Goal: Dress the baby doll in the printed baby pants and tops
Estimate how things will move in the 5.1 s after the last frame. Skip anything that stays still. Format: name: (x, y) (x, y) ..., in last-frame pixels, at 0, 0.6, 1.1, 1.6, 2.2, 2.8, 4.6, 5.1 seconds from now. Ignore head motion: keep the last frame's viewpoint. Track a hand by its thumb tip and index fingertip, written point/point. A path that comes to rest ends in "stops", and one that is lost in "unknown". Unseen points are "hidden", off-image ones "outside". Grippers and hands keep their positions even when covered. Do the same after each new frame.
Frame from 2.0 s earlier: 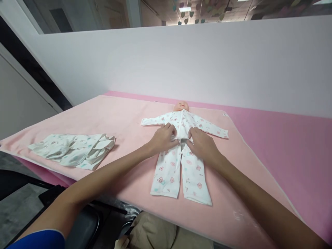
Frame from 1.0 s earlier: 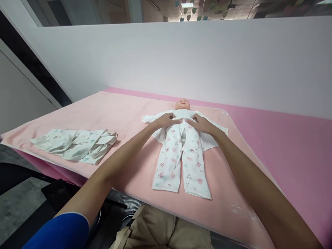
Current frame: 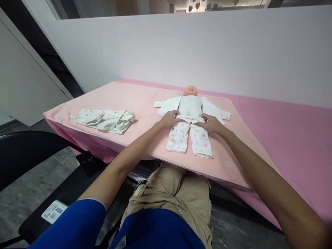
pink-print baby pants: (190, 136) (190, 137) (189, 138) (188, 140) (189, 144) (189, 155) (204, 84) (141, 102)
left hand: (186, 121)/(179, 117) (187, 128)/(178, 121) (181, 133)/(179, 123) (183, 139)/(178, 127) (180, 145)/(177, 132) (176, 148)/(173, 148) unknown
right hand: (194, 123)/(200, 121) (192, 131)/(198, 122) (191, 132)/(201, 126) (196, 142)/(202, 131) (199, 148)/(206, 140) (205, 156)/(206, 161) outside/(208, 15) (214, 81)/(215, 84)

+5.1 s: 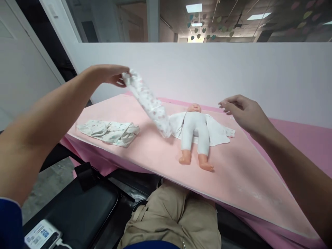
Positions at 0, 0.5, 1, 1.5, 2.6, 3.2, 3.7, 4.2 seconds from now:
pink-print baby pants: (152, 118) (134, 119) stops
pink-print baby top: (214, 130) (214, 130) (180, 124) (179, 125) (184, 128) (212, 131) (213, 135) (211, 134)
right hand: (221, 103)/(221, 105) (189, 120)/(189, 118) (185, 118)/(184, 115) (181, 121)/(181, 109) (187, 115)/(187, 110) (208, 122)/(208, 120) (211, 123)/(210, 122) (216, 127)/(214, 125)

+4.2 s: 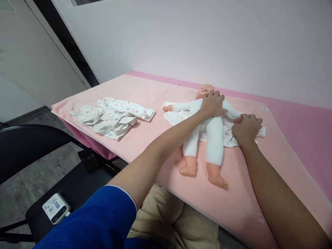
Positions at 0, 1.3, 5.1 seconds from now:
baby doll: (207, 120) (205, 118) outside
pink-print baby top: (228, 131) (227, 130) (203, 159)
left hand: (224, 110)/(222, 100) (189, 107)/(186, 103) (185, 176)/(185, 168)

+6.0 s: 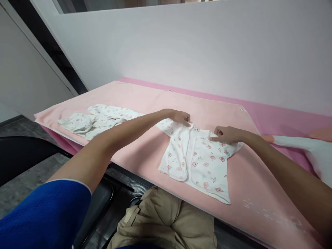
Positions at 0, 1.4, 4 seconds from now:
pink-print baby top: (197, 158) (213, 112) (114, 110)
green-print baby top: (91, 124) (91, 124) (78, 131)
left hand: (190, 127)/(187, 124) outside/(251, 44) (74, 101)/(71, 107)
right hand: (209, 140)/(218, 138) (248, 36)/(265, 44) outside

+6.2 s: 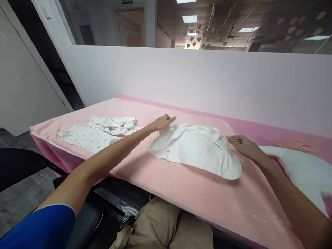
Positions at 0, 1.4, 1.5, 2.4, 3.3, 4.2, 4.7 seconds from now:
green-print baby top: (196, 150) (196, 141) (193, 148) (192, 147) stops
left hand: (176, 117)/(171, 122) (190, 151)/(186, 150) (189, 144)/(185, 146) (174, 124)/(168, 123) (169, 122)/(165, 120) (219, 147)/(223, 143) (221, 149)/(223, 146)
right hand: (228, 137)/(230, 140) (200, 154)/(198, 153) (204, 150)/(201, 151) (218, 136)/(223, 137) (224, 145)/(228, 148) (227, 146)/(229, 153) (227, 143)/(227, 148)

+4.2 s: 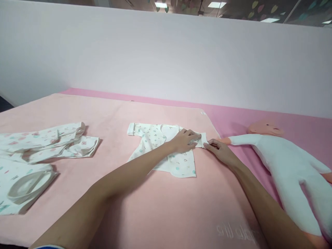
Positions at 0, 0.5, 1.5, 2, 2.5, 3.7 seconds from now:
right hand: (204, 143)/(207, 148) (204, 137)/(204, 142) (203, 140)/(205, 142) (205, 144)/(207, 144) (206, 143)/(207, 143) (206, 141)/(209, 138)

